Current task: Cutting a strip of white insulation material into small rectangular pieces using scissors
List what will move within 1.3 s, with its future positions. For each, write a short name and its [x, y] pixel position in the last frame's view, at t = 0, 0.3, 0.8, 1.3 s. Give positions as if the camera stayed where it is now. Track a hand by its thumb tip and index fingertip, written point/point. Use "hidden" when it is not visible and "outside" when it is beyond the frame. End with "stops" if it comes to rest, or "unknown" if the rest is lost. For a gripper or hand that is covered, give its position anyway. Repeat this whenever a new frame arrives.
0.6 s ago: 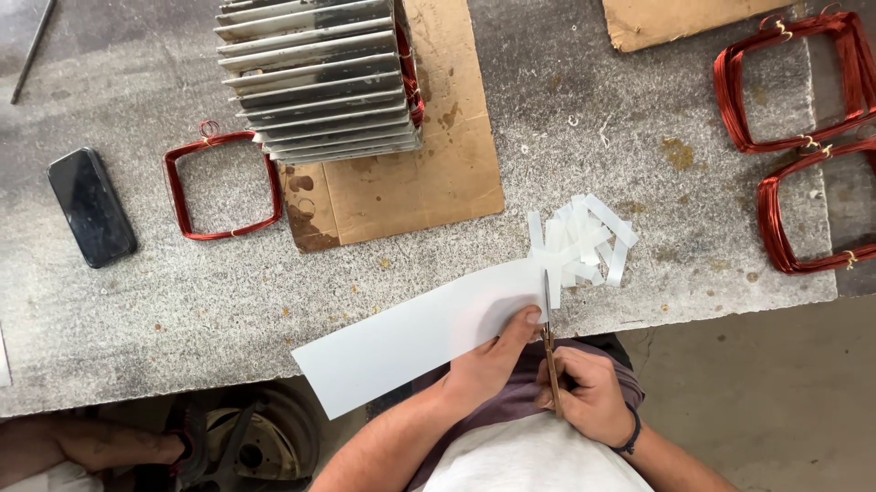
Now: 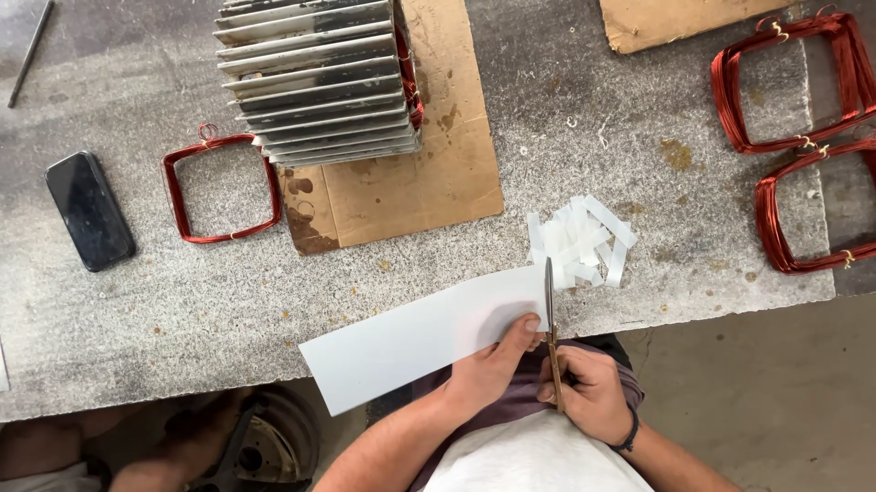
scissors with brass handles: [552, 333] [550, 333] [598, 299] [550, 351]
left hand: [531, 319]/[539, 335] [523, 343]/[516, 360] [514, 344]/[513, 332] [520, 304]/[530, 300]
right hand: [536, 383]/[547, 390] [537, 386]/[546, 385] [569, 368]/[565, 360] [534, 403]/[539, 379]

